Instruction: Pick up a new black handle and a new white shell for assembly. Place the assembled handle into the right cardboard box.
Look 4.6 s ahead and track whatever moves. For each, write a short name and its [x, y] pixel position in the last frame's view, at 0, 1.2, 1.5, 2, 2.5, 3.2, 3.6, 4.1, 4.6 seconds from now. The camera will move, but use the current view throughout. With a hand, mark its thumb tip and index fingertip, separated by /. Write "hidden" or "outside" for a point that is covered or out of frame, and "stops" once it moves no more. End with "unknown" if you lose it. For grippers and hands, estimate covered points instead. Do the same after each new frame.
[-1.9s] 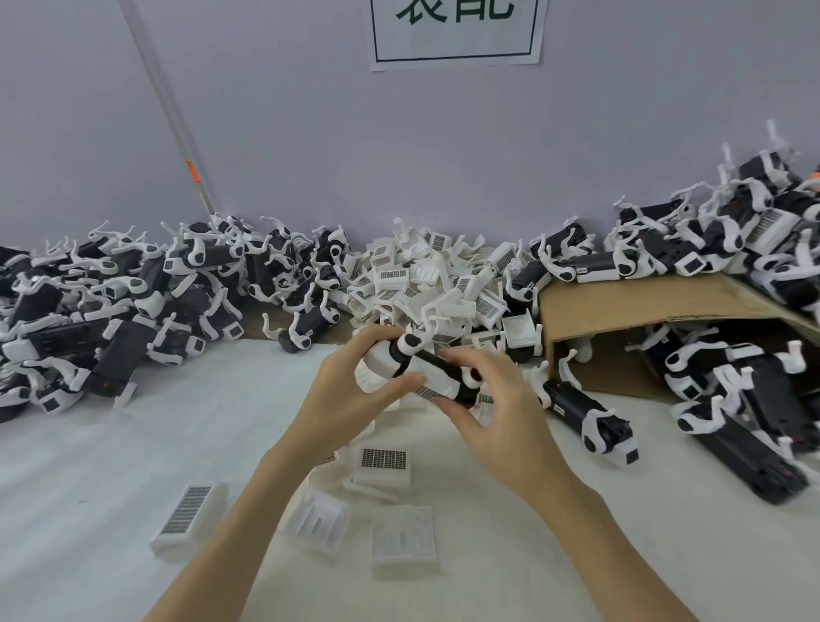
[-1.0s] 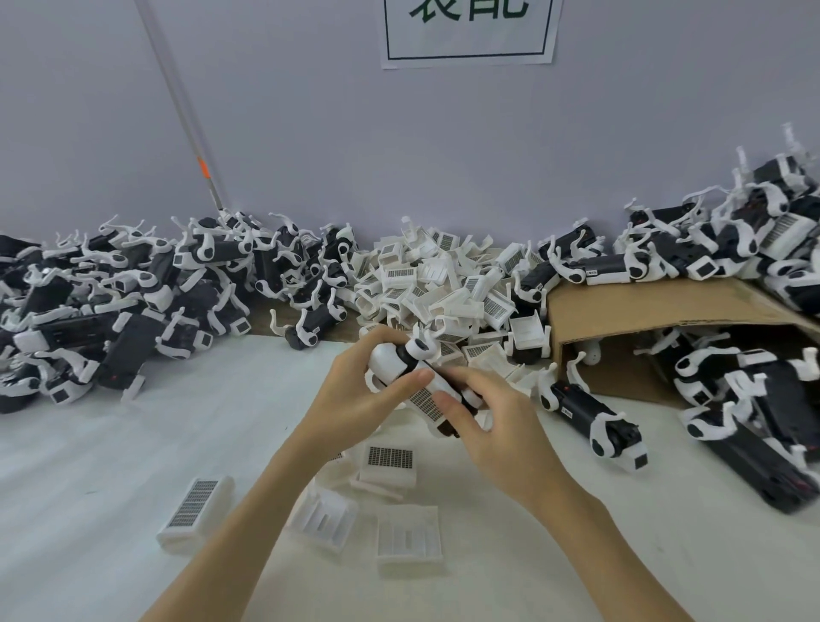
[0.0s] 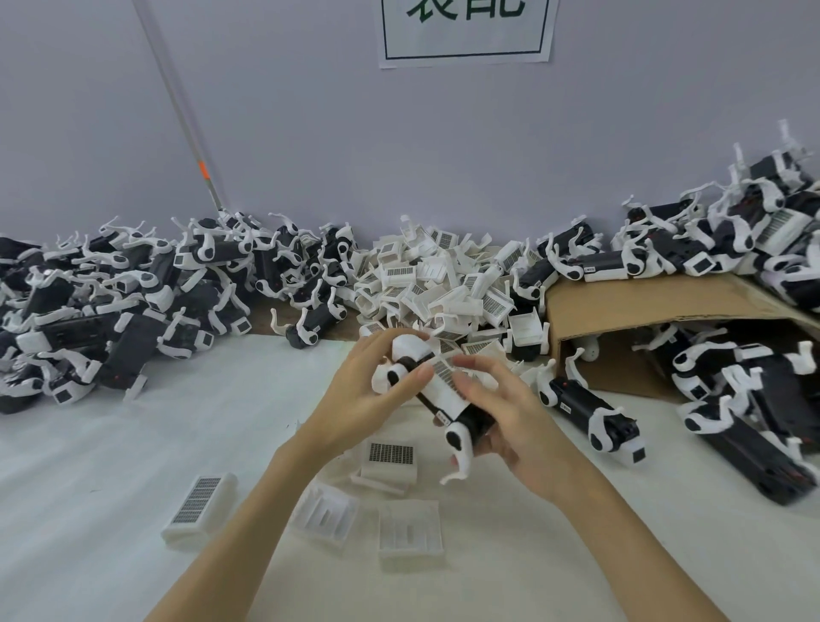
black handle with white legs and fitted white shell: [439, 391] [460, 366] [477, 376] [448, 383] [499, 290] hidden hidden hidden hidden
black handle with white legs: [314, 322] [314, 322] [314, 322] [314, 322] [314, 322] [314, 322] [310, 330] [349, 346] [471, 374]
left hand: [431, 364]/[433, 339] [450, 363]/[430, 314] [496, 404]/[483, 351] [460, 363]/[442, 349] [362, 315]/[397, 317] [350, 335]/[328, 328] [328, 332]/[328, 330] [340, 332]/[352, 306] [432, 346]/[431, 312]
right hand: [452, 376]/[446, 363] [457, 385]/[464, 346] [455, 390]/[455, 354] [442, 408]/[444, 349] [540, 269]/[510, 300] [519, 349]/[550, 388] [463, 399]/[510, 426] [465, 407]/[510, 435] [509, 360]/[489, 364]

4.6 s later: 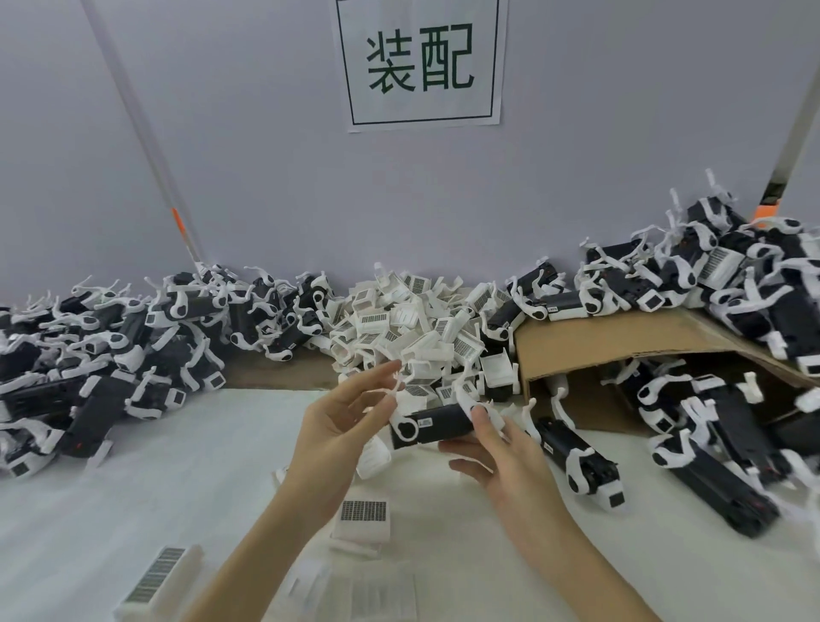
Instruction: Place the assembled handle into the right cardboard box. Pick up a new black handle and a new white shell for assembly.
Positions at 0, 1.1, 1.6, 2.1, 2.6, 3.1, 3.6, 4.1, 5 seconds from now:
black handle with white legs: [436, 425] [445, 436] [430, 427] [436, 410] [439, 449] [429, 439] [370, 457] [436, 437] [335, 432]
left hand: [398, 398]/[396, 364] [398, 412]/[417, 409] [391, 395]/[404, 386] [413, 400]/[448, 431] [414, 403]/[443, 425] [425, 440]/[422, 407] [276, 375]/[334, 426] [418, 402]/[405, 400] [277, 369]/[302, 407]
right hand: [474, 407]/[458, 410] [481, 441]/[480, 427] [460, 429]/[469, 394] [435, 448]/[428, 420] [437, 473]/[443, 410] [429, 473]/[436, 410] [386, 509]/[423, 397] [473, 410]/[489, 403] [403, 473]/[410, 416]

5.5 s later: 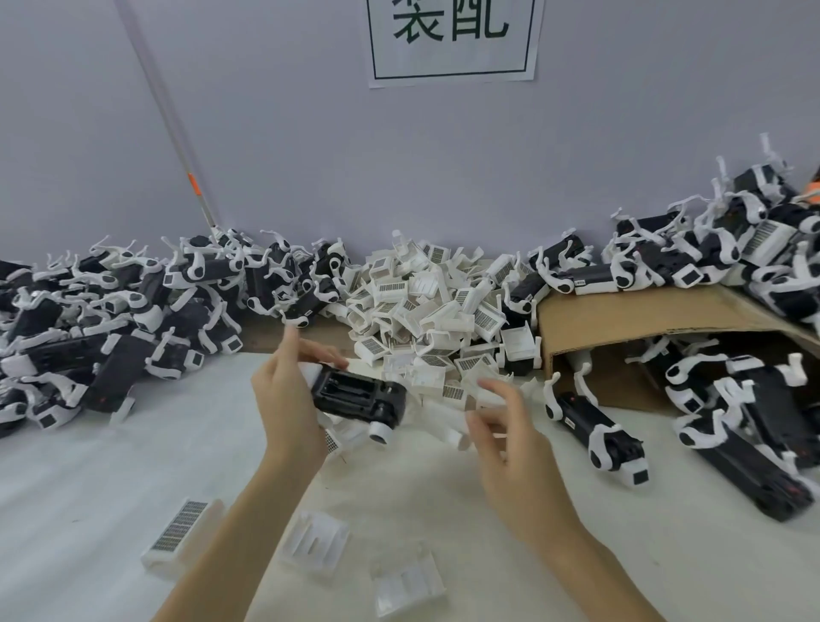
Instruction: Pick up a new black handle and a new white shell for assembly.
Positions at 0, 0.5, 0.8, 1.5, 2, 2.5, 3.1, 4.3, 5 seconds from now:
black handle with white legs: [356, 396] [420, 457] [415, 452] [418, 453] [415, 450] [401, 420] [432, 431] [440, 424] [454, 401]
white shell with dark grid panel: [448, 427] [474, 405] [449, 405] [480, 386] [446, 410] [440, 413] [434, 410] [445, 415] [452, 416]
left hand: [296, 327]/[329, 365] [450, 387]/[444, 392] [447, 393]/[439, 375] [456, 396]/[449, 363] [423, 391]/[437, 376] [350, 322]/[394, 352] [416, 403]/[425, 375] [443, 435]/[435, 401] [449, 406]/[435, 378]
right hand: [471, 416]/[475, 382] [508, 391]/[503, 366] [473, 403]/[466, 379] [511, 381]/[504, 374] [460, 414]/[454, 406] [441, 428]/[451, 394] [433, 454]/[441, 405] [441, 433]/[456, 374] [448, 430]/[478, 358]

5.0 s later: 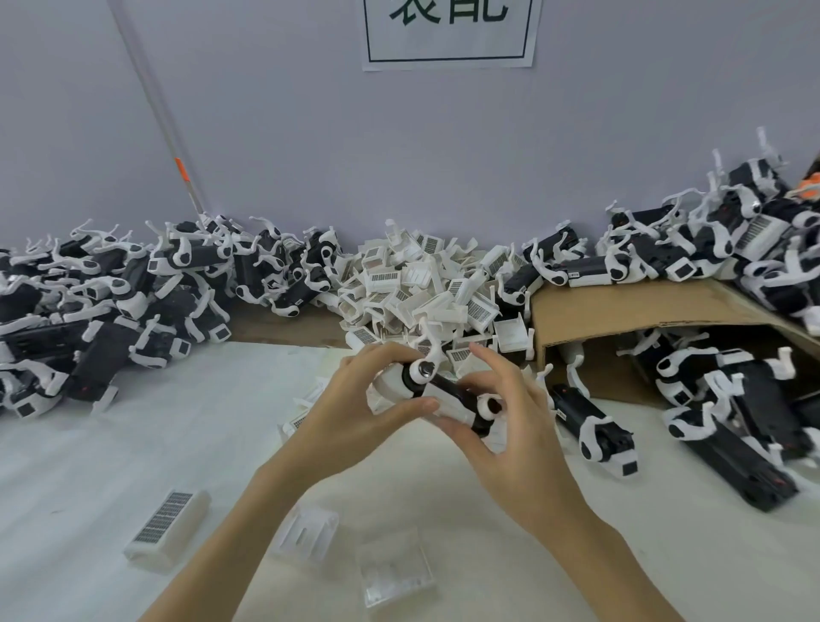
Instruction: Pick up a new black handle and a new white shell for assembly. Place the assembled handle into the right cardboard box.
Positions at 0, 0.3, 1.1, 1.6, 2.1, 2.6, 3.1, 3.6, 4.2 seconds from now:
black handle with white legs: [446, 391] [443, 392] [433, 418] [451, 425] [418, 419] [533, 268] hidden hidden hidden
white shell with dark grid panel: [443, 407] [439, 416] [438, 427] [459, 417] [429, 409] hidden hidden hidden hidden
black handle with white legs: [297, 294] [297, 294] [297, 294] [297, 294] [297, 294] [297, 294] [297, 294] [318, 298] [317, 278]
left hand: [441, 396]/[427, 367] [434, 385]/[423, 371] [440, 393]/[430, 388] [452, 391]/[436, 360] [437, 372]/[414, 387] [336, 321]/[374, 337] [382, 360]/[385, 390] [342, 304]/[326, 292] [308, 304]/[315, 308]
right hand: [440, 421]/[471, 348] [451, 413]/[468, 352] [452, 411]/[467, 355] [470, 394]/[459, 373] [416, 434]/[425, 370] [532, 272]/[534, 286] [519, 324]/[495, 364] [452, 398]/[493, 419] [455, 390]/[495, 418]

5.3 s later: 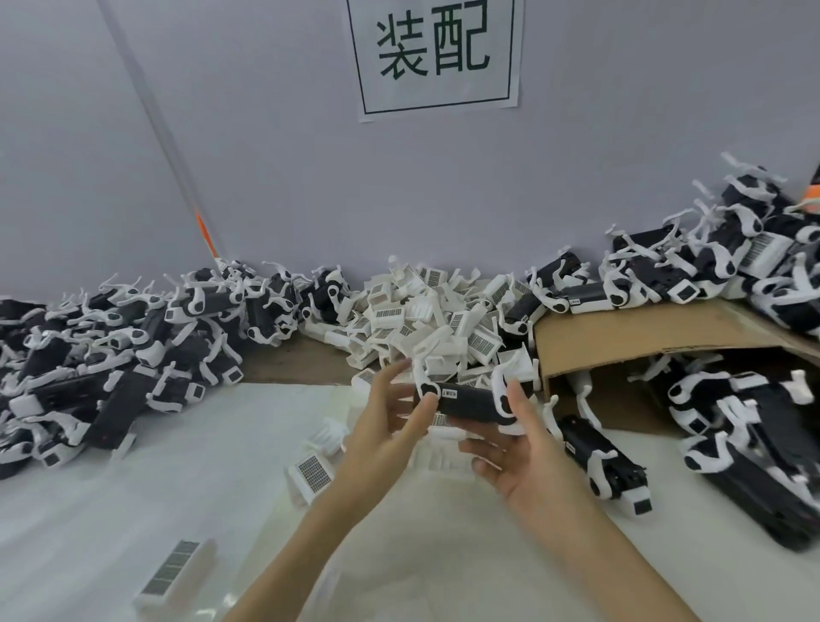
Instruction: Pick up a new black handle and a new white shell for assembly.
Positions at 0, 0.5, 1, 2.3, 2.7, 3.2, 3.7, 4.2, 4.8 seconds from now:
black handle with white legs: [466, 403] [454, 408] [458, 428] [425, 410] [451, 425] [434, 409] [395, 453] [430, 422] [456, 420]
left hand: [437, 396]/[419, 364] [430, 386]/[439, 400] [401, 472]/[443, 388] [387, 374]/[437, 375] [415, 380]/[433, 395] [403, 378]/[413, 376] [307, 357]/[377, 410] [420, 384]/[426, 379] [469, 423]/[461, 383]
right hand: [504, 385]/[469, 400] [477, 401]/[471, 399] [489, 406]/[450, 425] [412, 461]/[447, 382] [446, 446]/[456, 404] [456, 414]/[448, 392] [394, 502]/[420, 420] [458, 410]/[437, 447] [463, 440]/[444, 427]

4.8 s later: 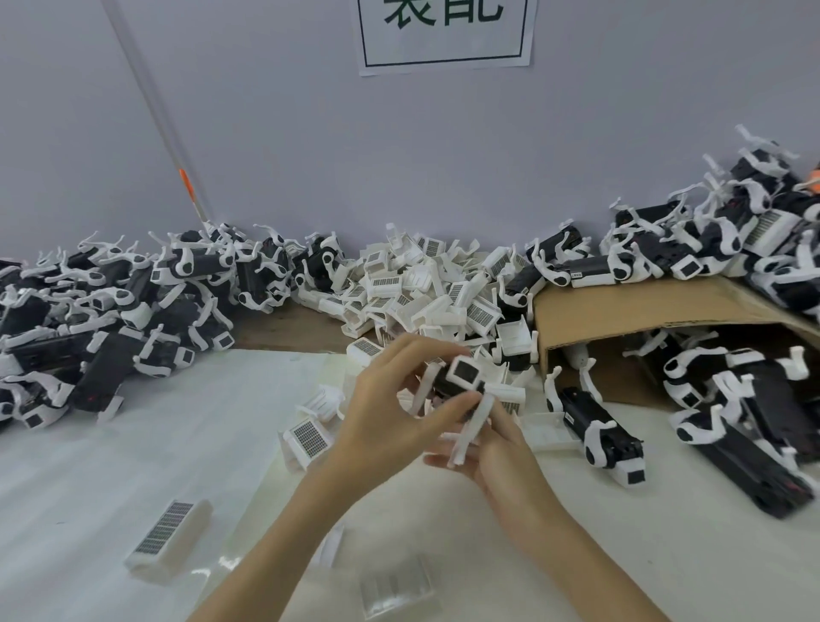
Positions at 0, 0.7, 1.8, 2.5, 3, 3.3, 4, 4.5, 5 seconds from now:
black handle with white legs: [459, 387] [441, 381] [426, 396] [393, 359] [423, 392] [451, 423] [442, 420] [457, 407] [456, 407]
white shell with dark grid panel: hidden [452, 427] [452, 427] [460, 420] [499, 376] [486, 381] [444, 398] [461, 392] [458, 391]
left hand: [471, 390]/[464, 350] [364, 327]/[416, 351] [402, 344]/[421, 392] [389, 346]/[375, 336] [394, 352]/[406, 345] [415, 357]/[441, 368] [414, 356]/[436, 366] [457, 412]/[455, 376] [457, 411]/[451, 375]
right hand: [461, 409]/[442, 395] [472, 393]/[493, 365] [477, 377]/[463, 396] [449, 430]/[457, 410] [513, 365]/[493, 347] [497, 375]/[508, 356] [435, 436]/[435, 369] [454, 422]/[473, 362] [453, 424]/[465, 363]

